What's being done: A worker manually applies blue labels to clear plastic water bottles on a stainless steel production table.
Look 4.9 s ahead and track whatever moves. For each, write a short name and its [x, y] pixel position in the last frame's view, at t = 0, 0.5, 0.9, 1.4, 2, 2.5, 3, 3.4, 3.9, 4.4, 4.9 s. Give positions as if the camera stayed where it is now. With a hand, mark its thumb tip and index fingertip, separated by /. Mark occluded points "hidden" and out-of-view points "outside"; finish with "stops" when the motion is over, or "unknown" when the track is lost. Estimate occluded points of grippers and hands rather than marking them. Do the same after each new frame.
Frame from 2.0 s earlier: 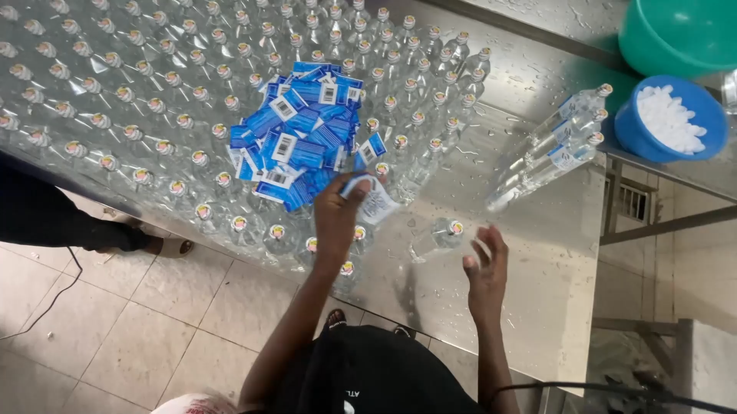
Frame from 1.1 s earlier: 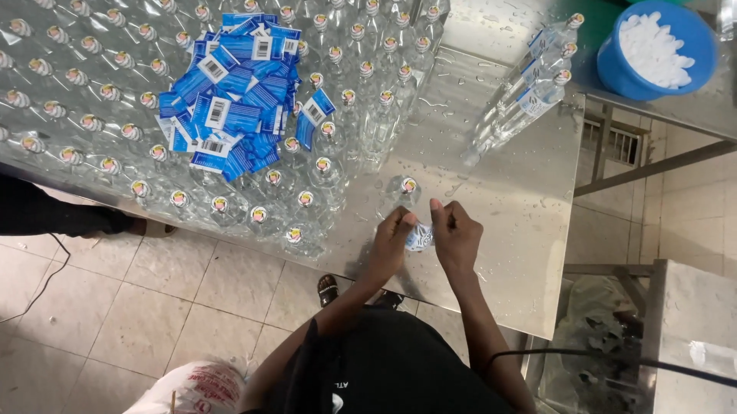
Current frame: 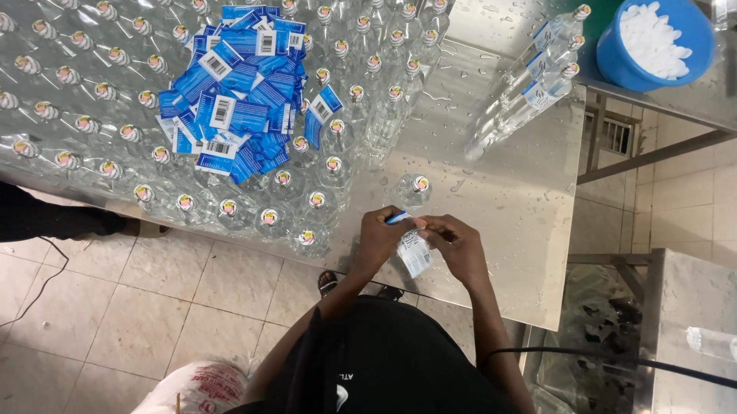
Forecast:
blue and white sleeve label: [412, 247] [413, 240] [421, 238] [431, 232] [437, 212] [415, 185] [421, 184] [416, 188] stops
left hand: [418, 221]/[410, 225] [414, 219]/[409, 217] [415, 214]/[405, 228] [404, 225]/[406, 215] [402, 190]/[412, 182] [404, 163]/[404, 154] [423, 201]/[416, 170] [420, 203]/[406, 168] [416, 206]/[399, 168] [395, 188]/[396, 185] [394, 189]/[395, 189]
right hand: [419, 233]/[419, 219] [420, 225]/[420, 217] [433, 225]/[429, 223] [457, 222]/[449, 225] [431, 254]/[432, 249] [424, 207]/[420, 197] [423, 209]/[426, 207] [426, 209]/[445, 168] [438, 197]/[440, 179] [439, 188]/[440, 185] [439, 189]/[440, 176]

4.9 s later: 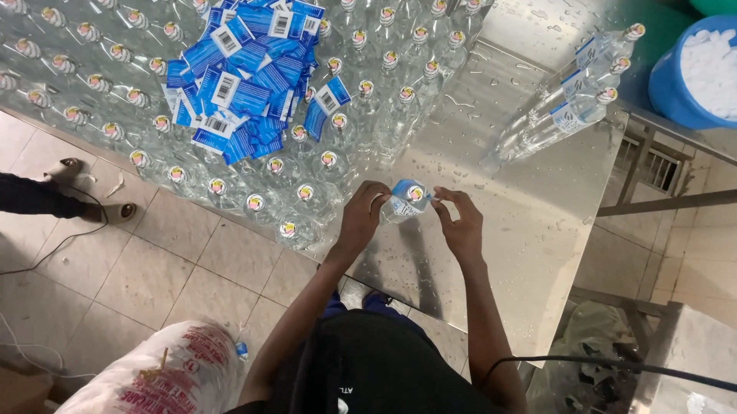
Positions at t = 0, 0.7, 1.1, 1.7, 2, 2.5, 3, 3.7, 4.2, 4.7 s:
left hand: [387, 193]/[389, 194] [403, 221]/[397, 173] [402, 217]/[395, 178] [407, 217]/[395, 178] [384, 201]/[387, 194] [389, 201]/[387, 198] [389, 200]/[388, 186] [415, 216]/[403, 168] [405, 197]/[398, 165] [396, 190]/[406, 170]
right hand: [434, 202]/[437, 188] [433, 204]/[436, 188] [443, 201]/[437, 186] [426, 214]/[440, 188] [434, 201]/[436, 187] [433, 202]/[441, 181] [440, 205]/[432, 190] [425, 212]/[427, 202] [414, 224]/[416, 209] [419, 220]/[428, 196]

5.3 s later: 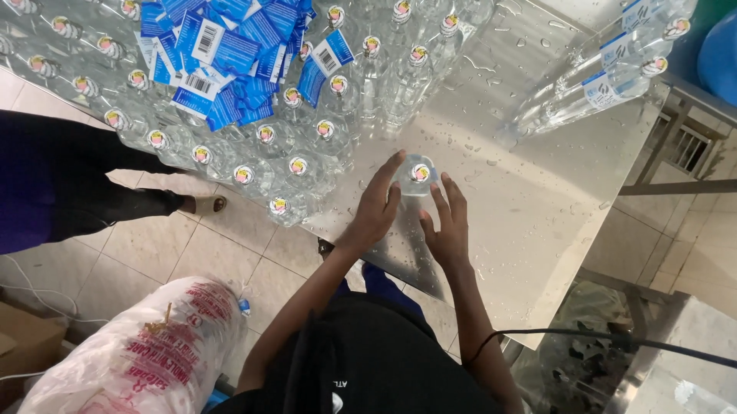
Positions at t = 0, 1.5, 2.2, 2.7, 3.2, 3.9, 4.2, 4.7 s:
left hand: [396, 183]/[405, 154] [400, 162]/[410, 153] [398, 190]/[404, 153] [404, 194]/[402, 157] [394, 183]/[403, 155] [393, 183]/[400, 155] [401, 192]/[402, 157] [390, 188]/[398, 168]
right hand: [420, 209]/[432, 183] [434, 186]/[439, 172] [434, 192]/[439, 173] [439, 190]/[443, 176] [444, 175]/[438, 168] [444, 174]/[438, 171] [443, 179]/[438, 172] [444, 172]/[439, 164]

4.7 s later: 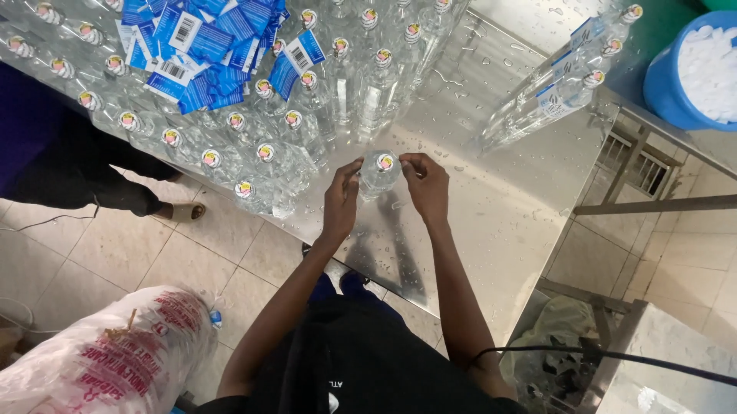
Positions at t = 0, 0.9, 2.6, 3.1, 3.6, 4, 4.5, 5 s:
clear plastic water bottle: [378, 174] [381, 175] [517, 147] stops
blue and white sleeve label: [379, 173] [360, 169] [532, 137] stops
clear plastic water bottle: [373, 98] [373, 98] [373, 98] [373, 98] [386, 86] [373, 162] [373, 180] [372, 178]
blue and white sleeve label: hidden hidden hidden hidden hidden hidden [170, 22] [360, 200]
left hand: [355, 178]/[362, 160] [358, 180]/[357, 169] [338, 306]/[392, 306] unknown
right hand: [406, 165]/[401, 157] [398, 192]/[406, 159] [458, 162]/[500, 166] [329, 142]/[347, 113] [363, 99]/[404, 84] [349, 162]/[397, 155] [341, 187]/[400, 175] [380, 175]/[382, 177]

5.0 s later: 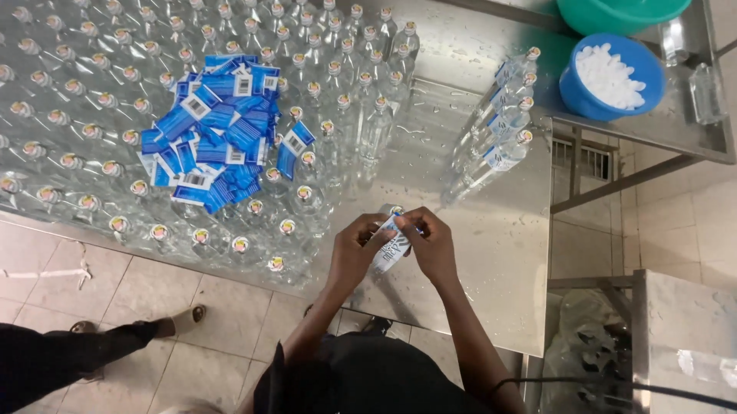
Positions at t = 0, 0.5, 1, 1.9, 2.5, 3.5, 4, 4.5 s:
blue and white sleeve label: [390, 244] [400, 250] [392, 259] [389, 258] [395, 266] [395, 256] [387, 259] [388, 244]
left hand: [395, 231]/[390, 219] [397, 241]/[391, 232] [382, 243]/[384, 240] [379, 247]/[379, 235] [396, 231]/[393, 265] [395, 242]/[394, 241] [395, 243]/[386, 257] [389, 250]/[384, 248]
right hand: [401, 219]/[402, 220] [415, 242]/[418, 235] [414, 245]/[409, 246] [413, 249]/[415, 239] [405, 235]/[410, 259] [403, 248]/[407, 240] [389, 256]/[399, 249] [403, 248]/[403, 239]

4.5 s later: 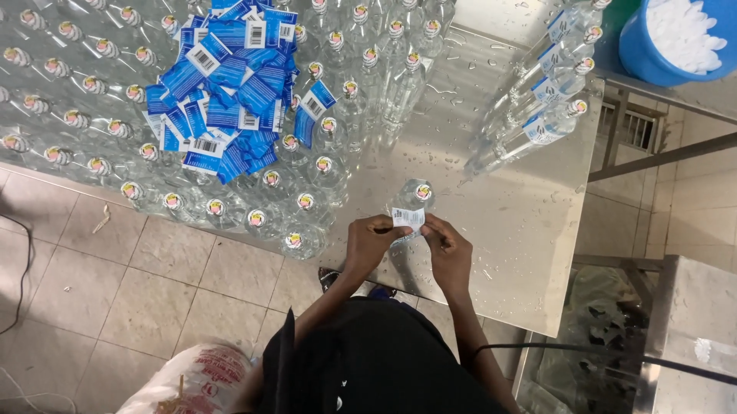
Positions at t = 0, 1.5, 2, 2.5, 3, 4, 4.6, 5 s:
blue and white sleeve label: [408, 221] [421, 228] [427, 194] [423, 205] [417, 212] [418, 192] stops
left hand: [409, 228]/[403, 225] [400, 203]/[409, 204] [430, 199]/[420, 162] [428, 213]/[432, 178] [401, 218]/[409, 184] [413, 181]/[427, 159] [405, 196]/[416, 168] [407, 201]/[408, 169]
right hand: [423, 227]/[425, 216] [442, 212]/[432, 208] [446, 195]/[436, 182] [440, 196]/[435, 197] [435, 198]/[425, 192] [437, 183]/[435, 172] [419, 214]/[425, 207] [431, 212]/[433, 193]

